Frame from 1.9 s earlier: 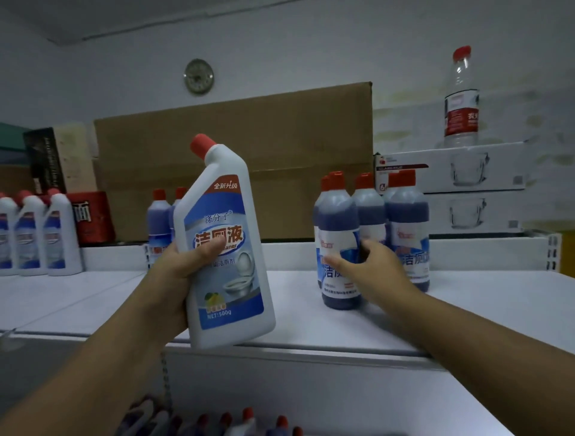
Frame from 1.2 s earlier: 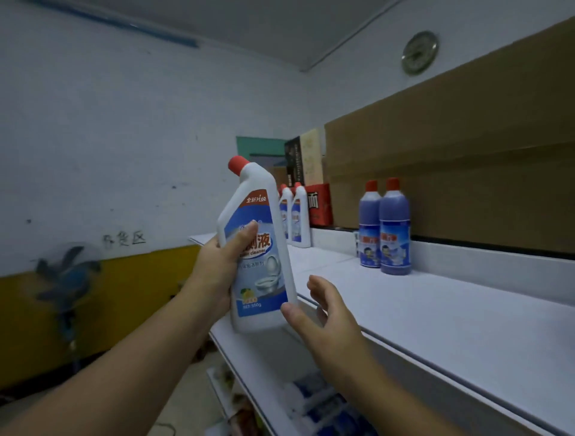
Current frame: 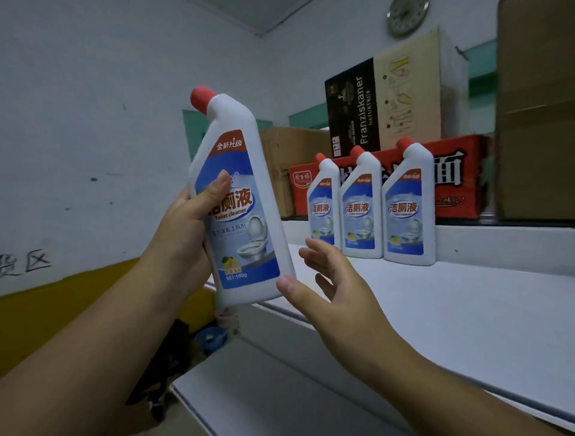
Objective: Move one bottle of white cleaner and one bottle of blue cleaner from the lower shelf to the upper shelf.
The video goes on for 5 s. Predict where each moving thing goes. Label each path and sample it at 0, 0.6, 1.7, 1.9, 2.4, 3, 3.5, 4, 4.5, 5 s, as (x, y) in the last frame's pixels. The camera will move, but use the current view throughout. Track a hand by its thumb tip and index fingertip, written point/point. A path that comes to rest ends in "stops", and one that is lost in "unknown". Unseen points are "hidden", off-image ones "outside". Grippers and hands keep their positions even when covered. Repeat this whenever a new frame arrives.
white angled-neck cleaner bottle: (241, 207) (280, 185) (310, 209) stops
left hand: (231, 177)/(240, 174) (276, 174)/(286, 166) (317, 221)/(312, 193) (314, 221)/(310, 194) (286, 210)/(300, 194) outside outside outside outside outside
right hand: (285, 280)/(296, 227) (292, 256)/(310, 227) (321, 269)/(331, 256) (320, 268)/(331, 255) (337, 263)/(351, 257) outside outside outside outside outside

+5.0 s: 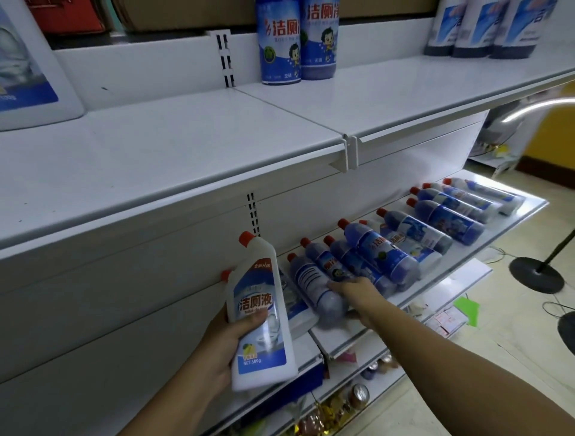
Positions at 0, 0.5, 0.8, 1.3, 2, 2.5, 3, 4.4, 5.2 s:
white angled-neck cleaner bottle: (259, 315) (300, 320) (357, 338) hidden hidden outside outside hidden hidden
blue bottle with cartoon label: (332, 266) (370, 327) (461, 340) (569, 96) outside outside outside outside outside
left hand: (268, 320)/(269, 305) (304, 330)/(311, 320) (380, 367)/(365, 311) unknown
right hand: (327, 282)/(331, 284) (365, 333)/(331, 316) (453, 338)/(413, 307) unknown

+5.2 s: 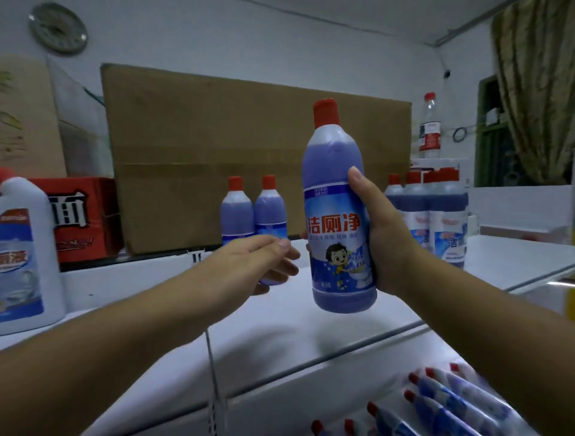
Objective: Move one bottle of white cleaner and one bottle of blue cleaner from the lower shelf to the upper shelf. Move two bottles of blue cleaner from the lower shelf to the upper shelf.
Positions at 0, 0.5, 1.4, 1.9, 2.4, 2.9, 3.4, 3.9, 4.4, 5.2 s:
blue bottle with cartoon label: (337, 211) (338, 197) (302, 227) (298, 226) (300, 227) (316, 257) stops
left hand: (284, 237)/(303, 255) (347, 295)/(350, 279) (346, 316)/(352, 287) (345, 319)/(348, 289) (329, 324)/(332, 293) (333, 270)/(318, 251) outside outside outside outside
right hand: (347, 179)/(308, 203) (345, 176)/(316, 197) (297, 234)/(301, 217) (296, 244)/(295, 225) (299, 241)/(296, 226) (332, 250)/(326, 234) outside outside outside outside

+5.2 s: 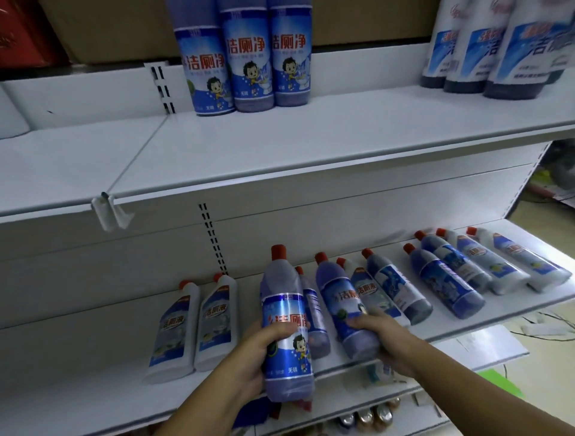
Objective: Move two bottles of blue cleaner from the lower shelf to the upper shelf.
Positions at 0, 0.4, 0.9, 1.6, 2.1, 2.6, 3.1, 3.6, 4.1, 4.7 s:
blue bottle with cartoon label: (286, 325) (321, 347) (316, 359) outside (189, 29) (194, 32) (200, 34) outside stops
blue bottle with cartoon label: (346, 307) (394, 358) (426, 355) outside (254, 2) (255, 23) (254, 27) (246, 3) stops
left hand: (302, 336)/(301, 321) (343, 384)/(340, 335) (365, 372)/(356, 278) outside (219, 62)/(186, 10) (222, 111)/(198, 52) (225, 108)/(197, 61) (179, 21)/outside (264, 305)/(264, 307) (290, 305)/(271, 305)
right hand: (342, 326)/(344, 314) (403, 395)/(381, 345) outside/(398, 315) outside (238, 29)/outside (251, 80)/(251, 38) (250, 83)/(252, 44) outside (312, 281)/(316, 281) (292, 321)/(296, 319)

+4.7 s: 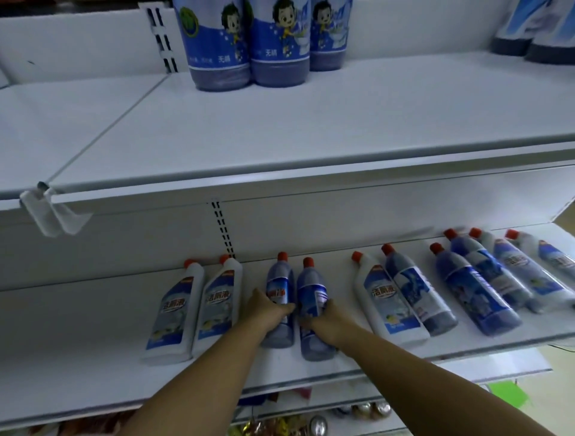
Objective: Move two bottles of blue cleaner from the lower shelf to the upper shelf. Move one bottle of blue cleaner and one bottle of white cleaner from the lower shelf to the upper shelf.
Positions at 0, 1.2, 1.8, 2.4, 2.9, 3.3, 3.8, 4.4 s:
blue bottle with cartoon label: (279, 301) outside outside outside outside outside outside outside
blue bottle with cartoon label: (314, 308) hidden hidden outside outside outside (354, 50) (354, 50)
right hand: (297, 319)/(302, 315) outside unknown

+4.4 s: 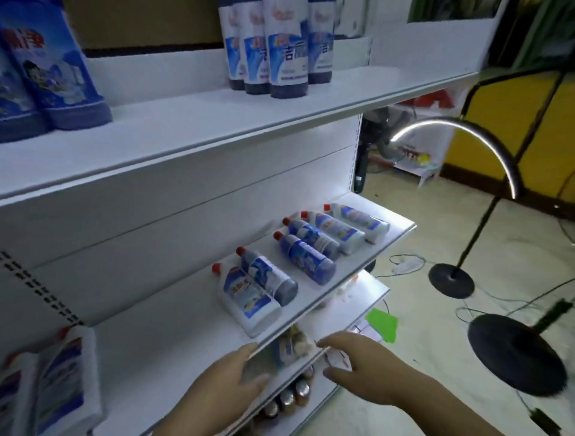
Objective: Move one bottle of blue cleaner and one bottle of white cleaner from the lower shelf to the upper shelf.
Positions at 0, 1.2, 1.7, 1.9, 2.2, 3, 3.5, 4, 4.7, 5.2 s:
blue bottle with cartoon label: (305, 257) (305, 257) (305, 257) (298, 263) (296, 256) (352, 240) (391, 243) (407, 57) (324, 24) outside
dark blue bottle with white label: (313, 237) (313, 237) (313, 238) (309, 240) (306, 247) (377, 226) (436, 202) (481, 21) (346, 12) outside
left hand: (275, 370)/(273, 338) (366, 229)/(355, 222) (322, 235)/(301, 243) (323, 261)/(285, 266) (315, 247)/(307, 248) (394, 225)/(373, 231) (442, 224)/(409, 217) (505, 48)/(440, 56) outside/(330, 13) outside
right hand: (321, 364)/(312, 339) (378, 233)/(368, 228) (322, 236)/(319, 225) (312, 245)/(314, 225) (306, 251)/(312, 241) (384, 222)/(372, 224) (487, 199)/(401, 208) (509, 35)/(427, 43) (336, 20)/(323, 24) outside

